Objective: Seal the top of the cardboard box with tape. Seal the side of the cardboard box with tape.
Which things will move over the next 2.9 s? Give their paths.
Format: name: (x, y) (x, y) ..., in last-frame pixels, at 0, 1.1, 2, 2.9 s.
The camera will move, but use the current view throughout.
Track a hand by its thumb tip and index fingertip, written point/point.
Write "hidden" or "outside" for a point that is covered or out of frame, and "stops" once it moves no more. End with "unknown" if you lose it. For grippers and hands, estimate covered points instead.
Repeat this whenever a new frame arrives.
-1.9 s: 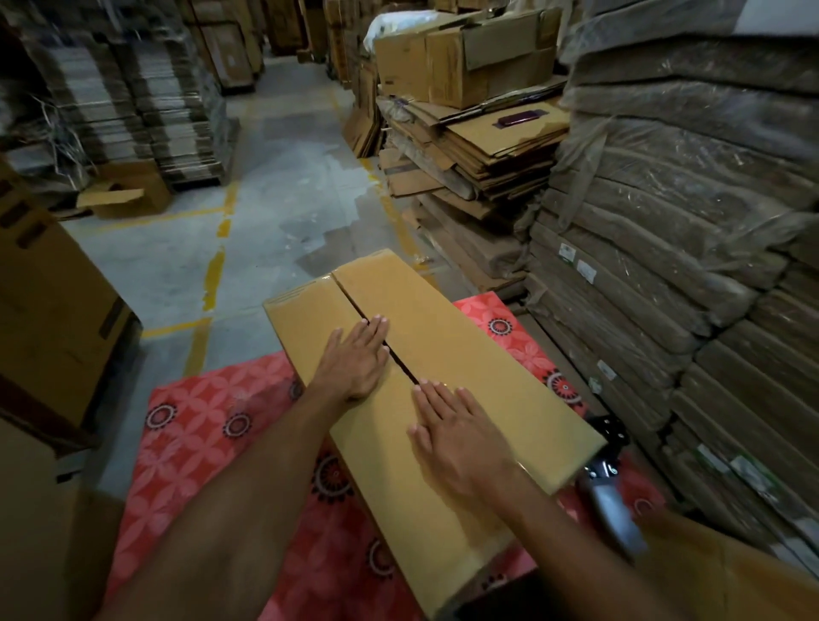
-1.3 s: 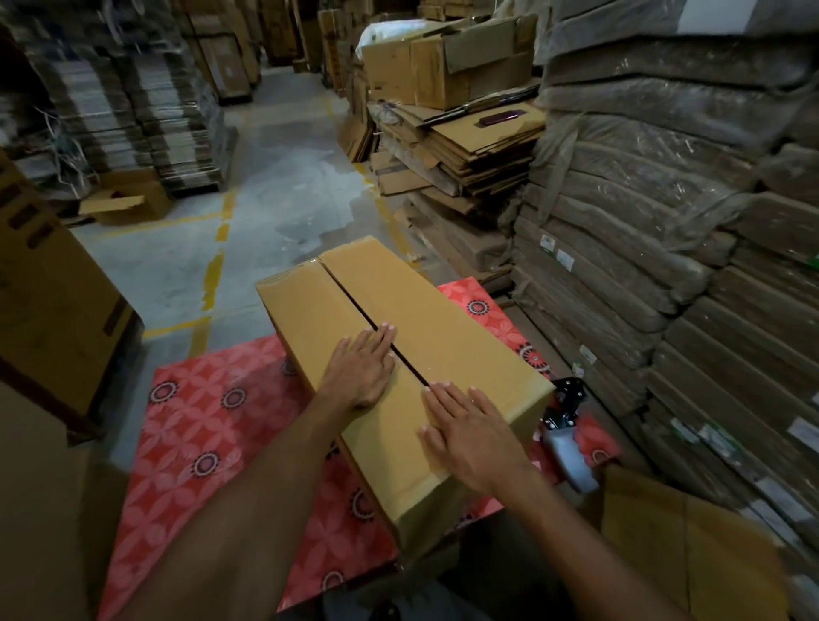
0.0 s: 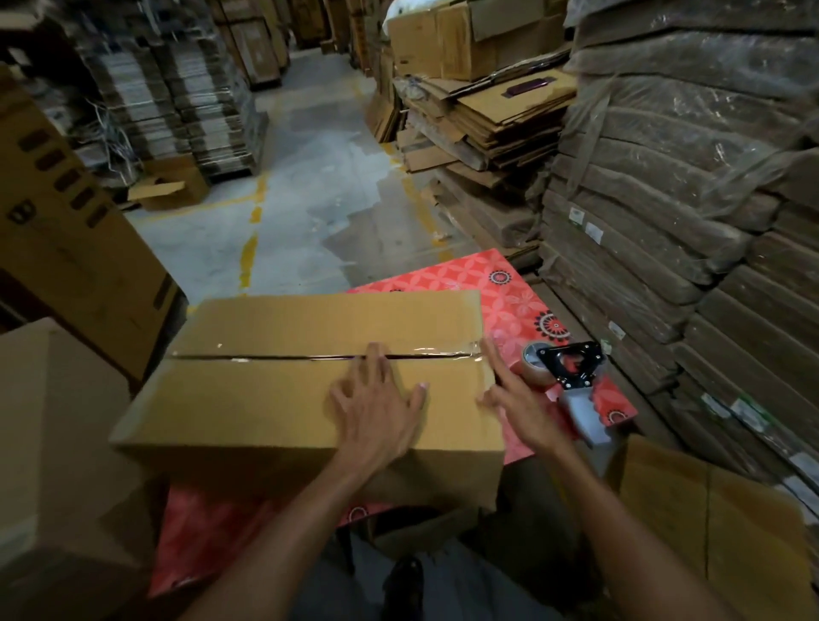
long plain cardboard box: (326, 384) (325, 344) (333, 330) (370, 347)
handheld tape dispenser: (572, 378) (565, 293) (477, 216) (490, 254)
left hand: (422, 380)/(386, 346) (491, 312)/(484, 289) (449, 254)/(448, 251) (452, 245)/(448, 255)
right hand: (480, 399)/(483, 340) (560, 337)/(562, 339) (465, 271)/(471, 268) (481, 301)/(483, 290)

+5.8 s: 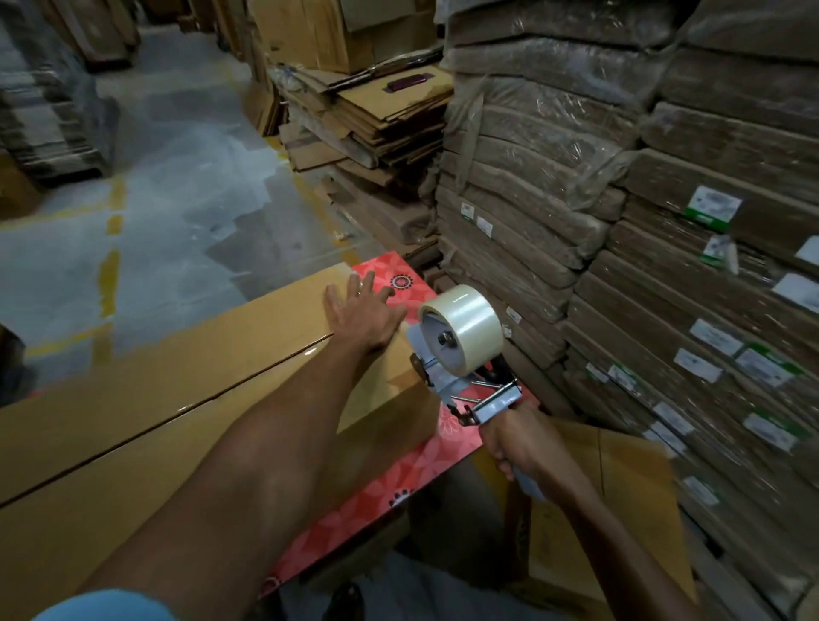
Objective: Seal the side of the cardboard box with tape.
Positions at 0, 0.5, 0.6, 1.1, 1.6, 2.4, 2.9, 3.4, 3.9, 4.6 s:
long plain cardboard box: hidden (191, 433) (190, 436) (186, 441) (215, 419) (229, 395) (225, 395) (205, 402) (201, 413) (180, 450)
handheld tape dispenser: (463, 365) (484, 389) (489, 396) (479, 398) (490, 367) stops
right hand: (493, 424)/(496, 444) (514, 459)/(515, 476) (513, 471)/(514, 486) (491, 492)/(491, 490) (486, 426)/(495, 422) (346, 280)/(341, 267) (335, 288)/(342, 262) (353, 313)/(360, 287) (380, 349)/(387, 315) (383, 395)/(442, 368)

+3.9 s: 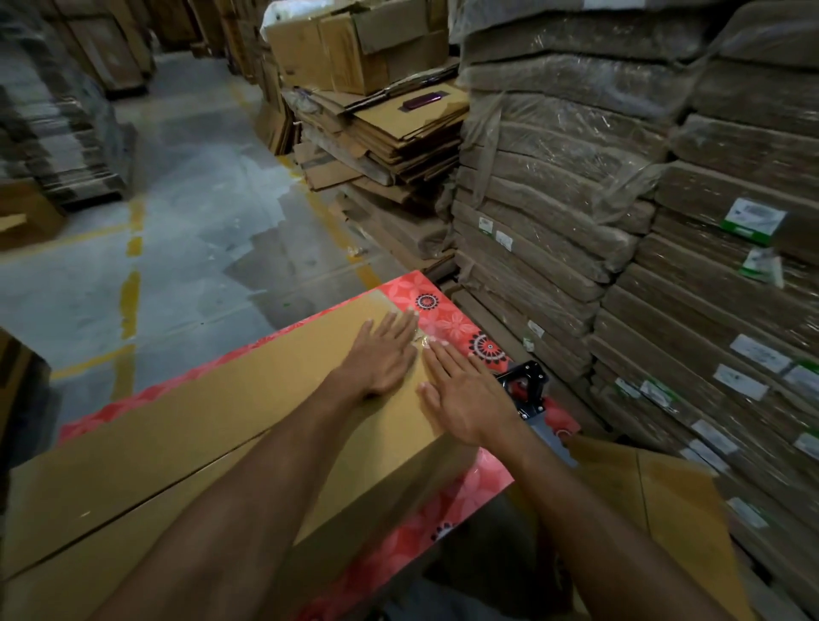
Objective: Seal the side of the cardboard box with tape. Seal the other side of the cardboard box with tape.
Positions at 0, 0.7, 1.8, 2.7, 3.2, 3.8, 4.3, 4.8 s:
long plain cardboard box: (250, 455) (236, 502) (254, 446) (252, 489) (241, 502) (268, 434) (259, 415) (259, 415)
handheld tape dispenser: (527, 392) (527, 392) (527, 392) (527, 392) (527, 392) (518, 389) (482, 250) (447, 274)
left hand: (414, 342)/(415, 311) (426, 367)/(412, 333) (196, 474)/(212, 479) (275, 472)/(231, 454) (354, 425)/(343, 378) (411, 370)/(404, 329) (391, 254)/(396, 278) (390, 293)/(389, 291)
right hand: (424, 380)/(428, 344) (436, 433)/(493, 401) (318, 390)/(325, 381) (378, 535)/(319, 495) (460, 409)/(454, 391) (517, 424)/(522, 435) (460, 311)/(459, 309) (429, 332)/(432, 324)

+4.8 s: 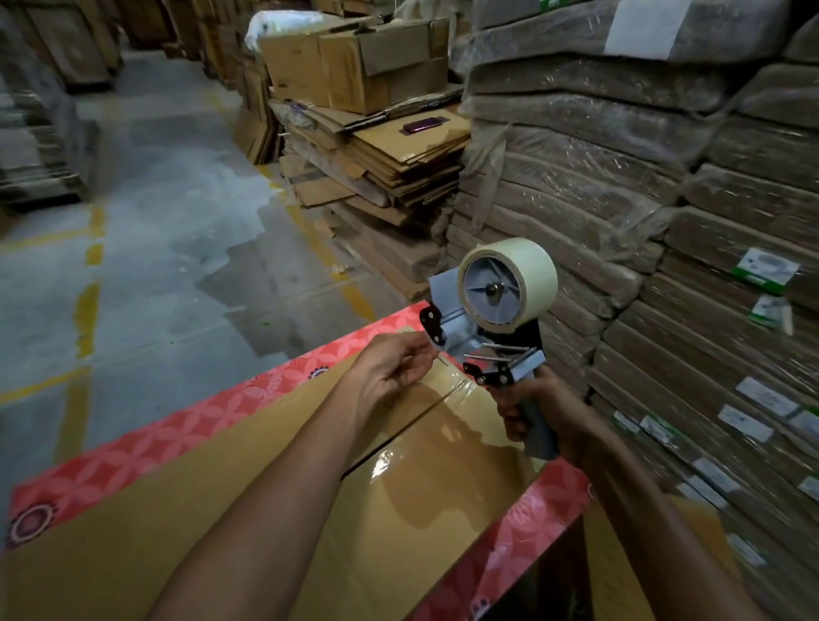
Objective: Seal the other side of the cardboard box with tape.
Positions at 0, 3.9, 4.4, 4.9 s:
long plain cardboard box: (307, 506) (298, 587) (303, 592) (328, 603)
handheld tape dispenser: (496, 327) (573, 451) (571, 471) (570, 488)
left hand: (433, 346)/(435, 346) (500, 421)/(498, 377) (532, 415)/(511, 402) (554, 443)/(539, 435)
right hand: (500, 405)/(500, 393) (643, 571)/(669, 591) unknown

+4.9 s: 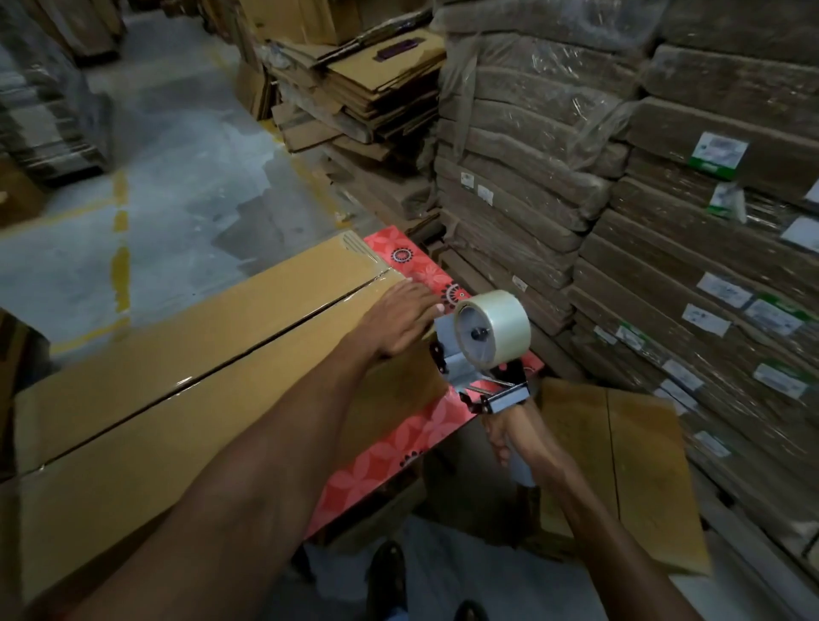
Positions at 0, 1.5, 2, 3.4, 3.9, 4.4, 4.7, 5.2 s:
long plain cardboard box: (218, 391) (246, 378) (257, 370) (208, 397) (220, 412) (243, 400) (241, 390) (242, 399)
handheld tape dispenser: (484, 359) (483, 340) stops
left hand: (438, 304)/(440, 307) (339, 231)/(351, 235) (347, 226)/(342, 249) (389, 291)/(388, 264) (376, 329)/(358, 295) (239, 396)/(216, 362) (177, 413)/(167, 376) (68, 459)/(33, 437)
right hand: (490, 426)/(489, 432) (338, 253)/(344, 241) (352, 277)/(363, 251) (404, 343)/(417, 307) (376, 368)/(430, 329) (288, 401)/(295, 354) (183, 413)/(179, 376) (339, 348)/(361, 317)

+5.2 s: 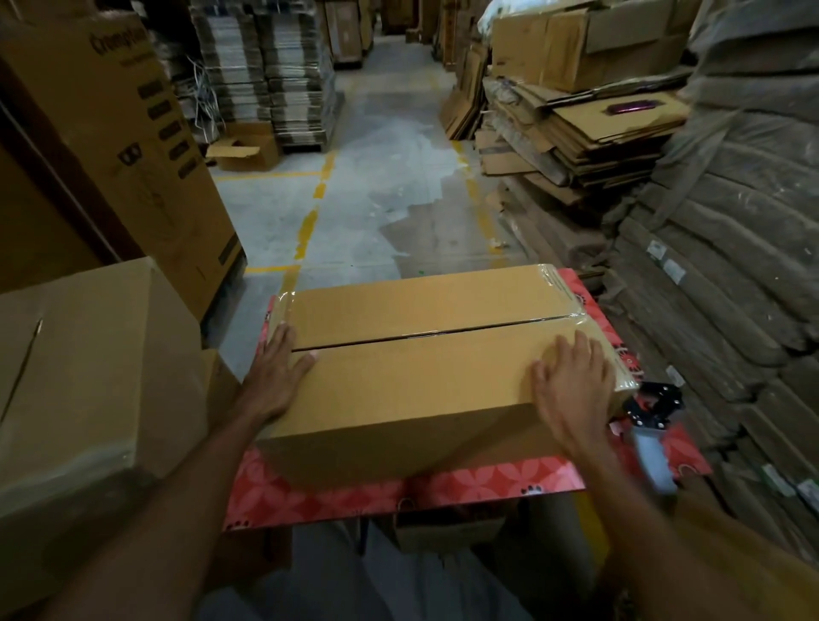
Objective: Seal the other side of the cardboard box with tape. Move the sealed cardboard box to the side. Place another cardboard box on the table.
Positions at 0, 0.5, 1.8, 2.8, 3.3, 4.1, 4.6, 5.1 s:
long plain cardboard box: (435, 365) (400, 356) outside outside hidden hidden hidden hidden
cardboard box with handwriting: (742, 563) (742, 563) (742, 563) (742, 563) (742, 563) (810, 618) outside (700, 300)
left hand: (313, 352)/(292, 326) (351, 419)/(332, 419) outside (385, 392)/(390, 380) outside (744, 602)/(708, 570) outside (572, 382)/(513, 341)
right hand: (539, 359)/(562, 340) (476, 339)/(496, 314) outside (436, 382)/(433, 371) outside outside outside outside

